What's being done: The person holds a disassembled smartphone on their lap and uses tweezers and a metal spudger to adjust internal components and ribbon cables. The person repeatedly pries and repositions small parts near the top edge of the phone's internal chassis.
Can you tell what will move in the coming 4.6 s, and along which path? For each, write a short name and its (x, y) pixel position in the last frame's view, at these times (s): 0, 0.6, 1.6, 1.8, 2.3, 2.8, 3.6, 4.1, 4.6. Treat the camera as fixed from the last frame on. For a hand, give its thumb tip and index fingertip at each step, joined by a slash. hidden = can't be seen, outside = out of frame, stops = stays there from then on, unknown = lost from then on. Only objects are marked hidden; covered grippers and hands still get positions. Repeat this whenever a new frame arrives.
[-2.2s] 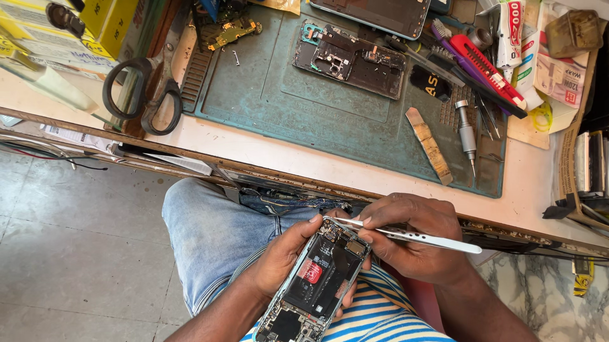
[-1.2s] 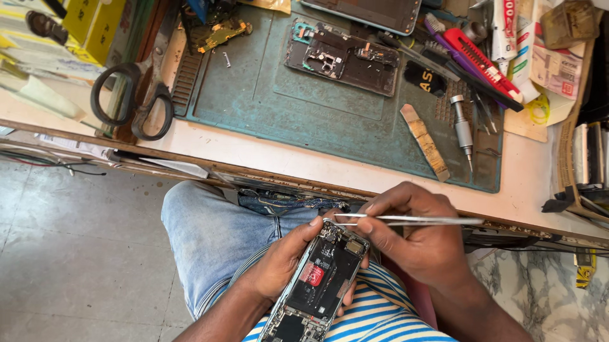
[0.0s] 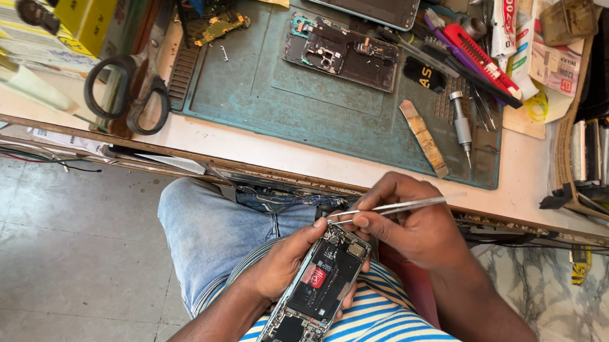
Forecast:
disassembled light-blue smartphone: (316, 287) (319, 290) (321, 288) (320, 287) (322, 292) (305, 292) (296, 299) (298, 308) (308, 313)
metal tweezers with perforated handle: (392, 208) (399, 195) (419, 235) (413, 251) (403, 206) (427, 218) (416, 225) (420, 234) (437, 254)
left hand: (320, 216)/(365, 265) (328, 219)/(374, 242) (327, 217)/(372, 271) (326, 219)/(369, 263) (328, 220)/(372, 271) (335, 221)/(370, 261) (351, 275)/(367, 285) (365, 316)/(347, 285) (346, 280)/(358, 270)
right hand: (364, 219)/(367, 210) (374, 213)/(376, 205) (369, 237)/(375, 223) (361, 245)/(372, 232) (370, 222)/(374, 212) (399, 243)/(399, 229) (387, 257)/(386, 244) (392, 267)/(393, 252) (398, 283)/(403, 266)

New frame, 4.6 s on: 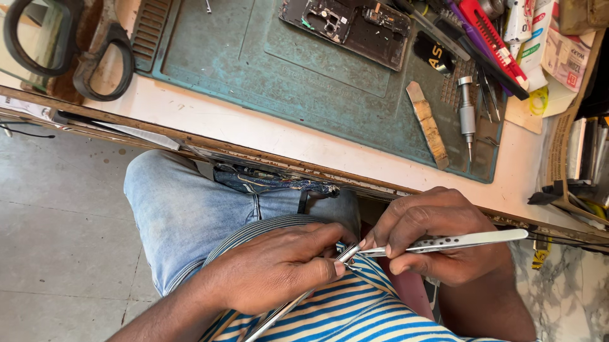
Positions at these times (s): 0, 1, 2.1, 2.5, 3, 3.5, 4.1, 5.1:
disassembled light-blue smartphone: (295, 302) (306, 302) (300, 266) (303, 267) (280, 265) (276, 266) (276, 265) (283, 254)
metal tweezers with perforated handle: (440, 243) (437, 239) (379, 205) (375, 210) (370, 216) (366, 222) (371, 220) (333, 213)
left hand: (338, 269)/(346, 252) (341, 290)/(344, 247) (315, 195)/(336, 198) (316, 197)/(334, 200) (297, 192)/(335, 251) (296, 196)/(332, 250) (295, 196)/(334, 237) (250, 213)/(294, 169)
right hand: (396, 275)/(400, 253) (399, 271)/(398, 256) (334, 218)/(337, 188) (331, 216)/(337, 186) (349, 210)/(342, 198) (334, 223)/(329, 210) (336, 226)/(338, 211) (295, 232)/(320, 208)

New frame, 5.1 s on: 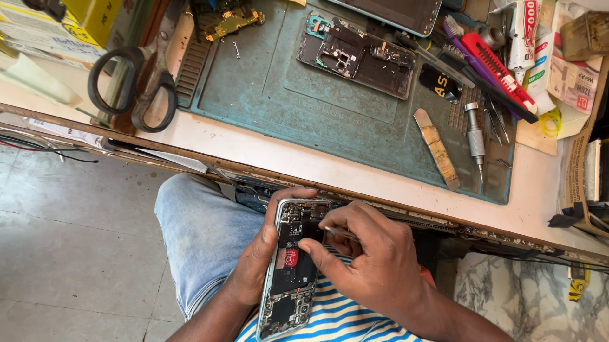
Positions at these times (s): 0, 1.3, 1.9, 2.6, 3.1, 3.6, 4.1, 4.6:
disassembled light-blue smartphone: (294, 268) (294, 269) (296, 277) (297, 275) (296, 277) (283, 275) (290, 277) (290, 277)
metal tweezers with perforated handle: (341, 233) (365, 219) (375, 229) (374, 231) (378, 266) (441, 252) (396, 235) (394, 241)
left hand: (267, 226)/(307, 193) (274, 213)/(313, 197) (275, 211)/(320, 201) (276, 207)/(332, 223) (275, 222)/(313, 208) (261, 211)/(313, 198) (267, 211)/(318, 204) (272, 212)/(322, 208)
right hand: (306, 248)/(329, 228) (334, 236)/(321, 228) (330, 226)/(329, 216) (331, 220)/(330, 210) (325, 249)/(331, 233) (489, 263)/(395, 243) (360, 236)/(357, 219) (353, 236)/(357, 223)

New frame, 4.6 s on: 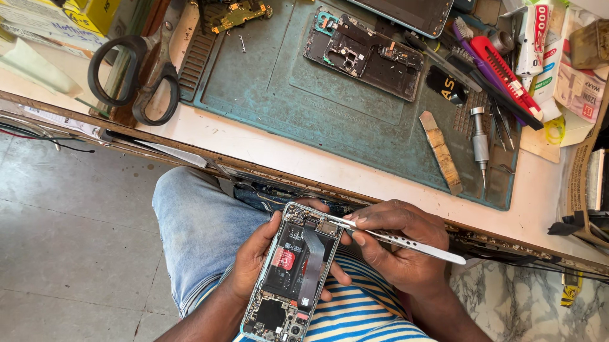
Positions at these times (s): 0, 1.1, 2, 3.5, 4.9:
disassembled light-blue smartphone: (292, 275) (294, 277) (295, 278) (276, 273) (231, 263)
metal tweezers with perforated handle: (400, 241) (395, 247) (399, 244) (400, 255) hidden
left hand: (276, 208)/(326, 206) (281, 208)/(332, 212) (286, 209)/(334, 213) (262, 202)/(313, 199) (202, 238)/(246, 229)
right hand: (357, 235)/(362, 222) (354, 246)/(358, 233) (361, 243)/(368, 230) (362, 246)/(368, 231) (413, 222)/(422, 213)

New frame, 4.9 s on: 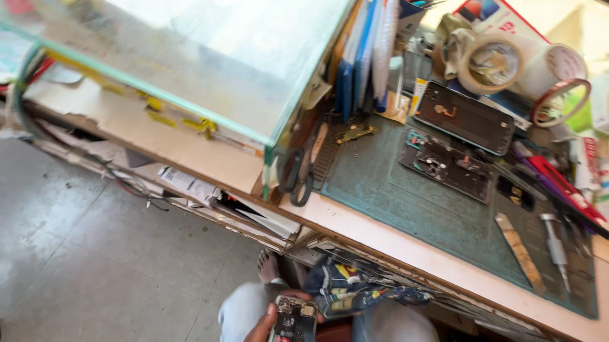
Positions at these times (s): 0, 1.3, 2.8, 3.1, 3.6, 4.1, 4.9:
disassembled light-blue smartphone: (293, 323) outside outside outside outside outside outside
left hand: (272, 293)/(307, 291) outside outside outside outside outside outside
right hand: (454, 312)/(462, 303) outside outside outside outside outside outside

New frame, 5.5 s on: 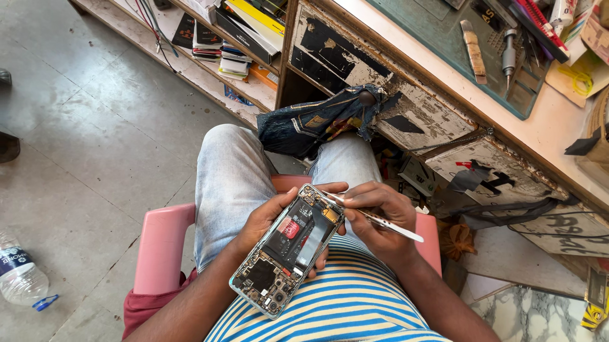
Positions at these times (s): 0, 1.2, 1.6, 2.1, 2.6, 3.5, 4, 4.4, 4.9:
disassembled light-blue smartphone: (288, 251) (311, 222) (314, 223) (312, 224) (312, 224) (313, 225) (315, 227) stops
metal tweezers with perforated handle: (375, 219) (345, 221) (354, 219) (343, 243) (331, 242) (329, 245) (335, 247) stops
left hand: (294, 187)/(343, 187) (274, 189)/(305, 154) (279, 190)/(310, 155) (281, 193)/(313, 157) (275, 189)/(308, 157) (274, 191)/(307, 158) (276, 194)/(308, 160) (278, 195)/(306, 160) (281, 193)/(309, 163)
right hand: (348, 212)/(349, 204) (321, 218)/(318, 198) (328, 213)/(321, 195) (319, 227)/(313, 212) (312, 232)/(306, 219) (310, 236)/(308, 227) (311, 232)/(314, 216) stops

